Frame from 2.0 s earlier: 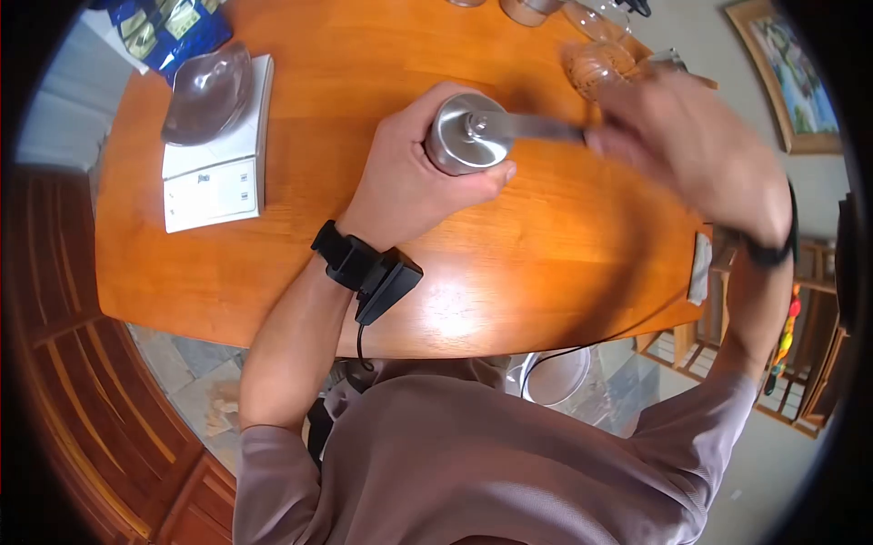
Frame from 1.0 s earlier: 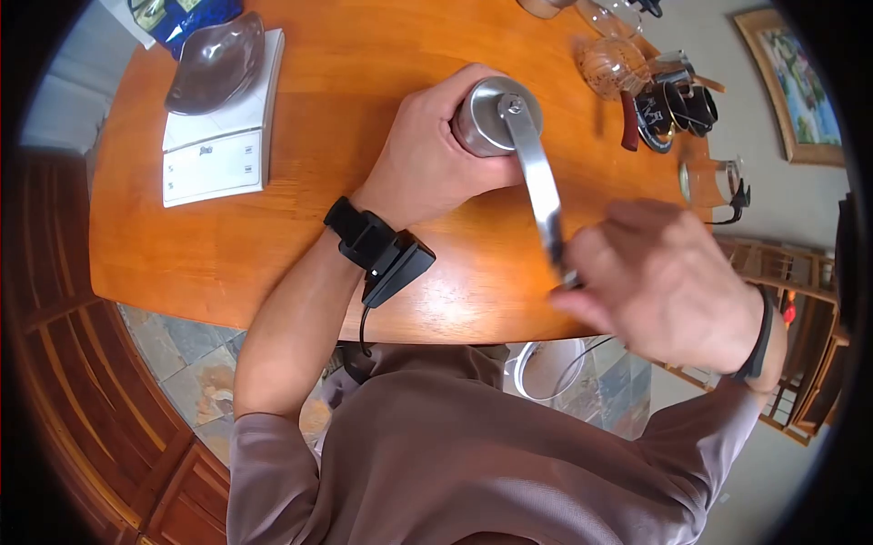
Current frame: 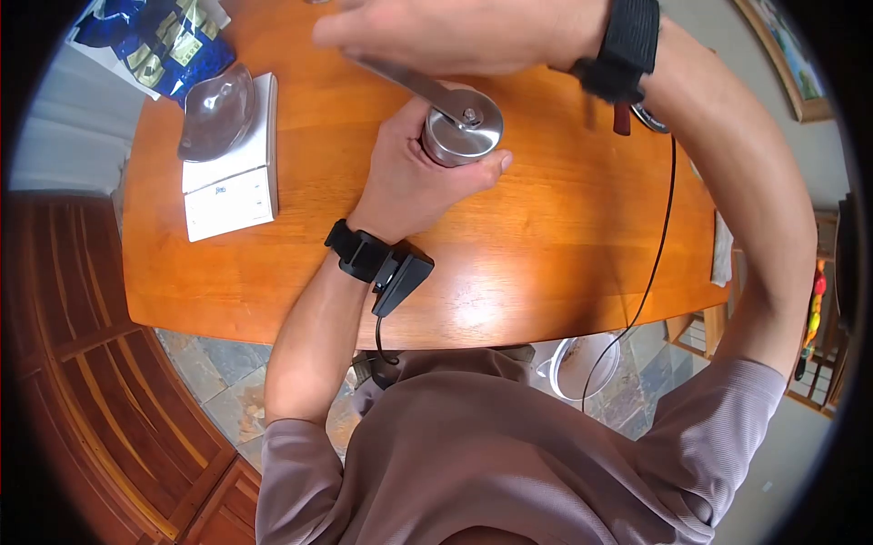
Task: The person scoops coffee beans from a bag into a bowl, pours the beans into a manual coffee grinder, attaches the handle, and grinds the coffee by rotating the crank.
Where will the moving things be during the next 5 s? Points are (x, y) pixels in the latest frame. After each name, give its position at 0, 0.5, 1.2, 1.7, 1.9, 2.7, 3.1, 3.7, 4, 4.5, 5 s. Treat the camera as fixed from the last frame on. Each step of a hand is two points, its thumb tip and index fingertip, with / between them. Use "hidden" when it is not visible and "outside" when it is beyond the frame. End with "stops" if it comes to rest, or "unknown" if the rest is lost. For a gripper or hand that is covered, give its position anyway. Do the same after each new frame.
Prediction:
steel manual coffee grinder with crank: (461, 128) (465, 125) (467, 122) (451, 123) (438, 143) (443, 132) (455, 124) (453, 124) (439, 119) (462, 122) (433, 153)
left hand: (505, 159)/(480, 115) (508, 159)/(485, 109) (497, 154)/(475, 110) (496, 149)/(479, 110) (498, 153)/(487, 118) (506, 162)/(483, 118) (504, 156)/(483, 115) (502, 158)/(481, 112) (502, 159)/(483, 126) (496, 153)/(475, 101) (372, 148)/(385, 74)
right hand: (379, 36)/(384, 14) (589, 177)/(556, 153) (459, 3)/outside (518, 285)/(511, 258) (397, 224)/(320, 153) (405, 132)/(435, 144) (481, 145)/(549, 131) (479, 125)/(537, 141) (436, 185)/(476, 198) (506, 88)/(488, 99) (442, 213)/(430, 123)

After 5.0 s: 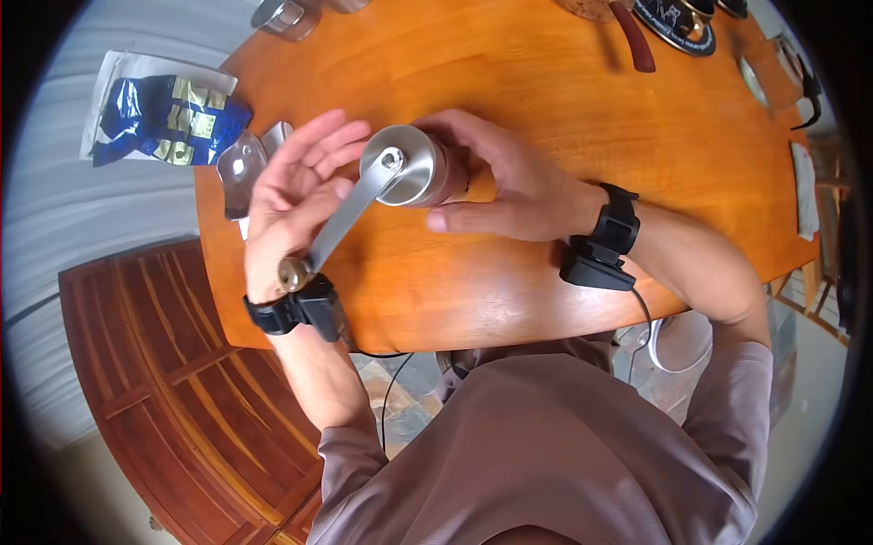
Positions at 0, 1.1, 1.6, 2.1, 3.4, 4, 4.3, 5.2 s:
steel manual coffee grinder with crank: (413, 168) (455, 169) (448, 243) (453, 164) (439, 205) (450, 159) (451, 167) (451, 183)
left hand: (346, 188)/(343, 109) (349, 192)/(340, 205) (388, 80)/(332, 132) (388, 357)/(359, 347) (481, 48)/(437, 54) (331, 176)/(303, 210) (454, 7)/(393, 29) (392, 52)/(364, 44)
right hand: (433, 227)/(408, 135) (447, 243)/(423, 144) (451, 278)/(417, 218) (448, 221)/(422, 140) (448, 254)/(410, 176) (453, 237)/(415, 140) (453, 232)/(414, 147) (453, 254)/(415, 168)

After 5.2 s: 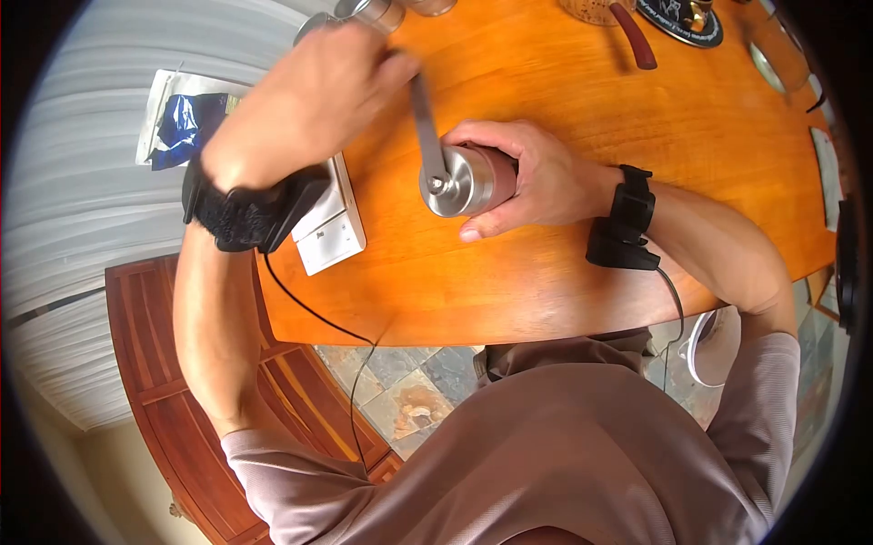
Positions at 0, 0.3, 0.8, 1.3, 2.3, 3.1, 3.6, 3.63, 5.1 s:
steel manual coffee grinder with crank: (465, 180) (462, 166) (466, 176) (468, 158) (471, 172) (468, 166) (461, 214) (462, 217) (477, 183)
left hand: (406, 72)/(386, 67) (550, 288)/(533, 268) (354, 167)/(329, 173) (533, 304)/(515, 277) (518, 337)/(489, 318) (372, 279)/(422, 189) (351, 162)/(362, 146) (350, 148)/(357, 135) (405, 340)/(384, 306)
right hand: (469, 243)/(436, 169) (472, 226)/(440, 161) (466, 230)/(440, 165) (466, 212)/(435, 151) (475, 232)/(443, 160) (468, 230)/(440, 169) (477, 262)/(439, 208) (477, 263)/(439, 209) (483, 239)/(467, 198)

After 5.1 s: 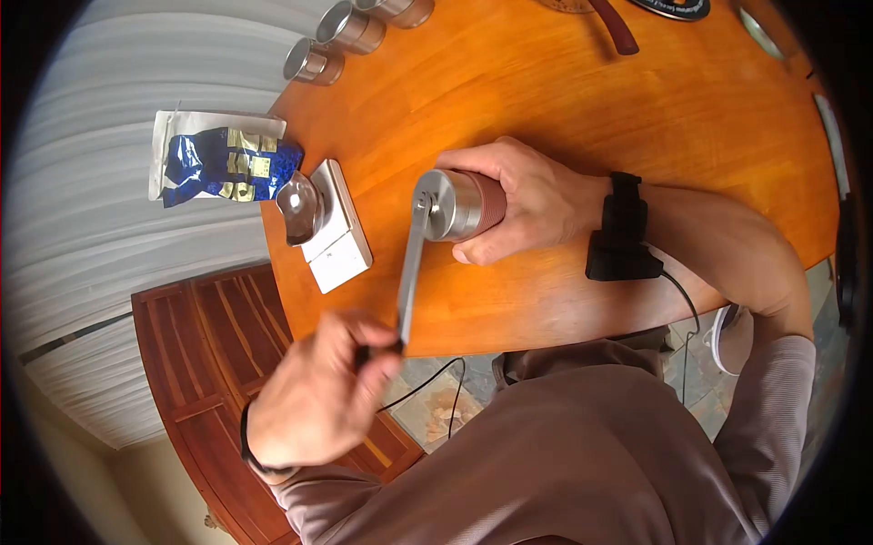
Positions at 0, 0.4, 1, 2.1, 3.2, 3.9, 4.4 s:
steel manual coffee grinder with crank: (457, 204) (469, 257) (462, 225) (474, 247) (465, 222) (468, 232) (466, 234)
left hand: (396, 361)/(375, 331) (369, 131)/(352, 132) (363, 284)/(353, 275) (420, 113)/(388, 118) (418, 325)/(421, 240) (372, 289)/(352, 300) (559, 350)/(490, 330)
right hand: (467, 260)/(451, 219) (486, 292)/(456, 259) (478, 277)/(454, 241) (489, 300)/(463, 262) (475, 282)/(453, 235) (478, 287)/(459, 245) (488, 282)/(466, 247)

